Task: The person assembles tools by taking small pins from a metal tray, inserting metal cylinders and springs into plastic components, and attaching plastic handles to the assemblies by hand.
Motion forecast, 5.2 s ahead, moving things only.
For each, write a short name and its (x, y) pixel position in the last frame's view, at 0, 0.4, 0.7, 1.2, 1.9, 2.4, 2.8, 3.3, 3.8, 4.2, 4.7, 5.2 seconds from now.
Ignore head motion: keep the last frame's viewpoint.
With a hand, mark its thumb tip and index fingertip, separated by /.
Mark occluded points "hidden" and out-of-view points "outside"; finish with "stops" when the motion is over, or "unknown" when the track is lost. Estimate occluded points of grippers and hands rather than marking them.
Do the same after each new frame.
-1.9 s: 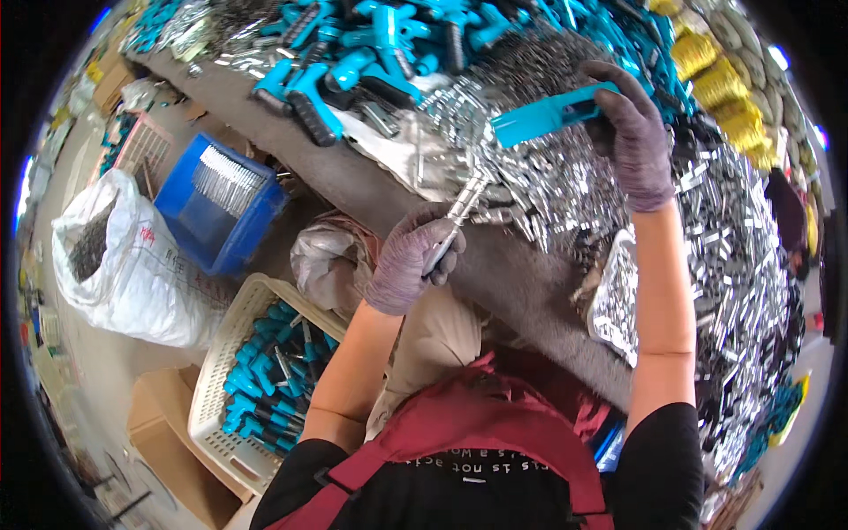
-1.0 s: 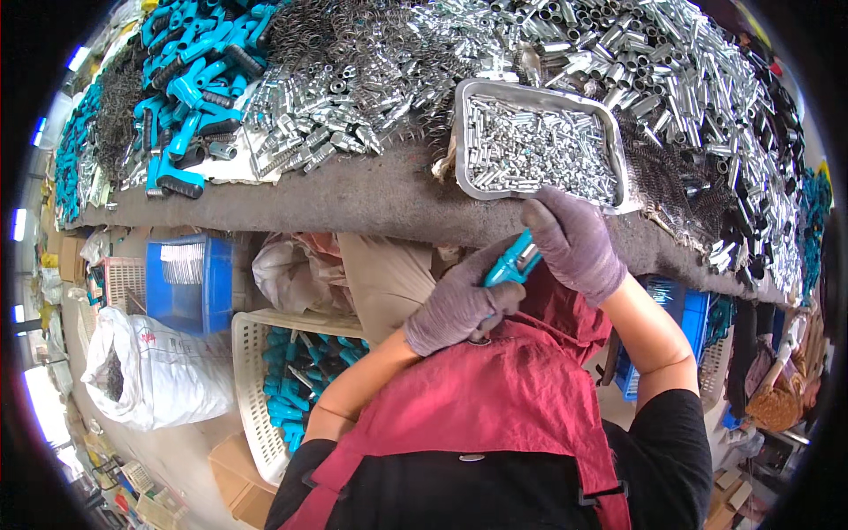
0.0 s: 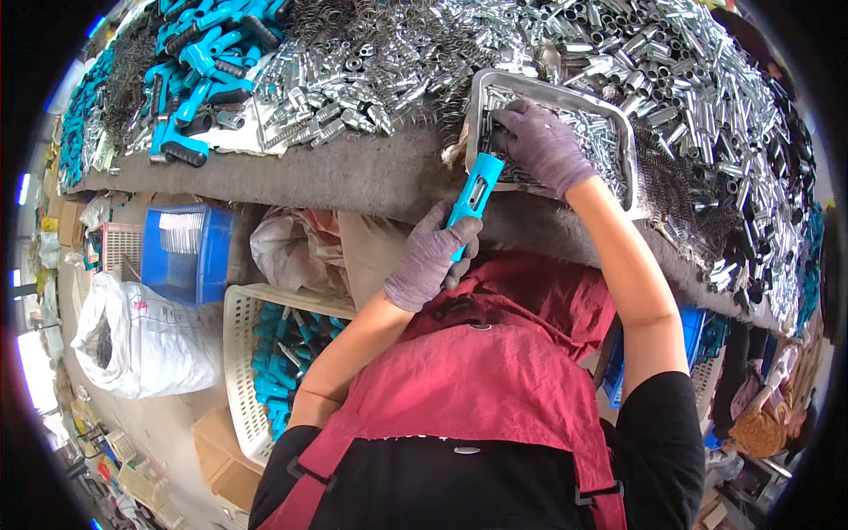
teal plastic barrel: (474, 197) (469, 197) (467, 200) (494, 262) (467, 217) (499, 237) (506, 234) (476, 201) (470, 200) (497, 199) (523, 220) (500, 237)
long steel cylinder shaft: hidden hidden hidden hidden (455, 300) (478, 316) (468, 306) (456, 292) (444, 278) (470, 280) (492, 295) (470, 307)
thin metal strip: hidden hidden hidden hidden (504, 186) (492, 241) (503, 228) hidden hidden hidden hidden hidden
left hand: (474, 221)/(472, 215) (470, 219)/(468, 216) (473, 226)/(471, 206) (499, 292)/(494, 247) (448, 225)/(482, 252) (501, 288)/(503, 258) (503, 283)/(488, 261) (461, 236)/(447, 190) (461, 230)/(456, 192) (484, 224)/(488, 197) (511, 260)/(511, 215) (482, 262)/(502, 243)
right hand: (501, 132)/(501, 116) (498, 136)/(502, 124) (496, 189)/(497, 179) (507, 265)/(514, 248) (527, 194)/(529, 182) (500, 257)/(493, 230) (499, 251)/(492, 231) (552, 172)/(559, 172) (565, 158)/(567, 152) (508, 210)/(510, 205) (529, 233)/(522, 199) (696, 205)/(693, 188)

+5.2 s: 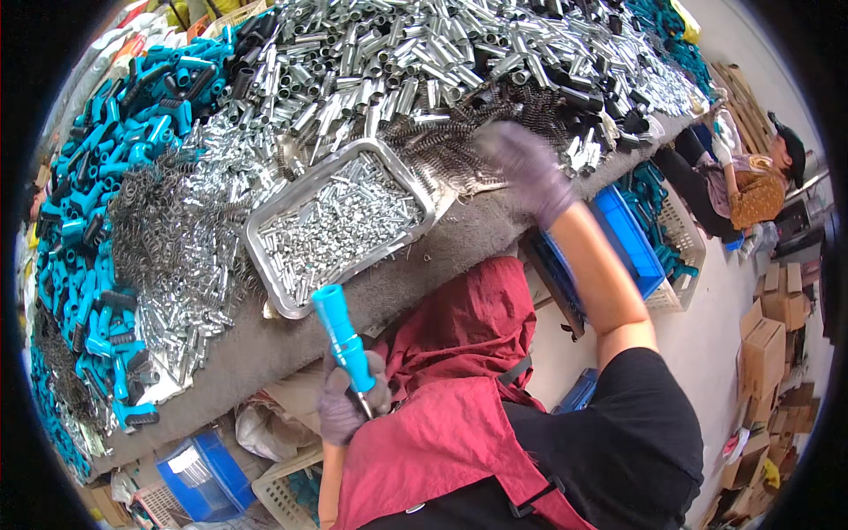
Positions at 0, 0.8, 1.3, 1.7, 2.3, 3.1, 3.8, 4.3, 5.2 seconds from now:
teal plastic barrel: (343, 337) (378, 318) (428, 335) (421, 338) (411, 350) (307, 304) (286, 309) (281, 313) (281, 325)
long steel cylinder shaft: (363, 403) (386, 390) (409, 399) (408, 403) hidden hidden hidden hidden hidden
black grip sleeve: hidden (571, 103) (450, 278) (428, 279) (413, 328) (310, 286) (289, 292) (286, 294) (284, 313)
dark coil spring: hidden hidden hidden hidden hidden (428, 121) (323, 256) (261, 279) (292, 288)
left hand: (338, 371)/(355, 335) (363, 349)/(383, 328) (408, 351)/(420, 330) (406, 356)/(420, 333) (411, 353)/(405, 316) (313, 317)/(289, 299) (297, 323)/(269, 305) (297, 322)/(261, 299) (294, 335)/(278, 309)
right hand: (493, 137)/(479, 125) (588, 105)/(562, 93) (447, 252)/(441, 257) (408, 243)/(422, 257) (395, 293)/(417, 287) (437, 107)/(432, 101) (344, 246)/(321, 247) (277, 268)/(262, 266) (209, 100)/(199, 102)

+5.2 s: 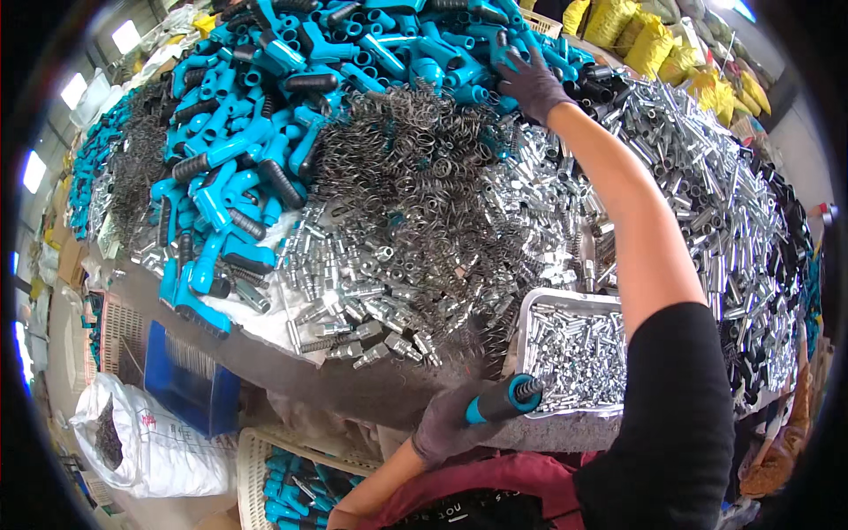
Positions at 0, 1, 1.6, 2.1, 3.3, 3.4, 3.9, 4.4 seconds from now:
teal plastic barrel: (489, 407) (510, 392) (508, 387) (514, 412) (515, 431) (511, 423) (510, 429) (507, 452)
black grip sleeve: (502, 400) (532, 385) (531, 379) (546, 431) (549, 437) (545, 435) (545, 437) (532, 437)
dark coil spring: (529, 388) (574, 377) (564, 366) hidden hidden hidden hidden hidden
teal pistol-grip handle: (510, 56) (672, 408) (672, 410) (628, 456) (625, 439) (621, 445) (614, 451) (613, 405)
left hand: (501, 427)/(494, 390) (511, 421)/(510, 380) (509, 416)/(508, 375) (519, 426)/(516, 394) (512, 438)/(523, 417) (510, 430)/(520, 409) (510, 434)/(522, 417) (521, 456)/(522, 405)
right hand: (519, 96)/(504, 86) (644, 442)/(655, 388) (644, 443)/(655, 389) (604, 479)/(612, 446) (600, 460)/(612, 424) (597, 465)/(608, 429) (605, 444)/(598, 434) (675, 462)/(663, 406)

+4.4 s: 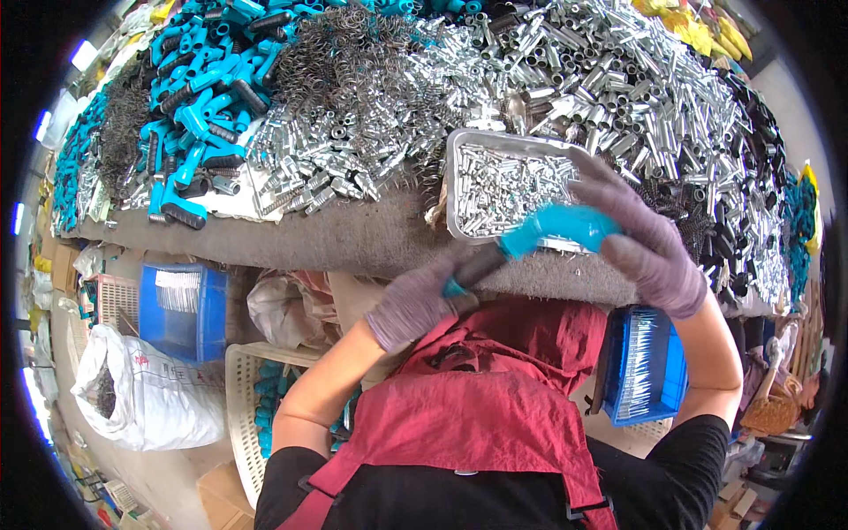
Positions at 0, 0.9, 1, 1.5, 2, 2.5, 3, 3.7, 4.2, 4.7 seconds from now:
teal plastic barrel: (457, 285) (472, 301) (491, 341) (472, 345) (457, 328) (446, 309) (323, 285) hidden hidden hidden
long steel cylinder shaft: hidden hidden hidden hidden (422, 360) (343, 318) (246, 255) (490, 271) (491, 246) (485, 259)
black grip sleeve: (480, 265) (497, 283) (521, 327) (508, 332) (482, 289) (482, 313) (371, 296) hidden hidden hidden
teal pistol-grip handle: (559, 225) (568, 237) (585, 284) (593, 288) (544, 230) (553, 312) (451, 310) (444, 314) stops
short steel tube: hidden hidden hidden hidden hidden hidden hidden hidden (518, 107) (497, 243)
left hand: (473, 288)/(463, 230) (497, 314)/(496, 308) (501, 344)/(499, 326) (494, 359)/(502, 341) (468, 319)/(479, 313) (460, 326)/(453, 266) (257, 255)/(273, 259) (504, 293)/(494, 271) (503, 262)/(502, 250) (499, 271)/(493, 250)
right hand: (621, 219)/(585, 168) (620, 201)/(558, 185) (606, 204)/(551, 185) (590, 207)/(562, 210) (634, 210)/(574, 210) (560, 258)/(569, 266) (472, 245)/(471, 258) (519, 121)/(520, 120) (531, 128)/(518, 114) (501, 239)/(494, 228)

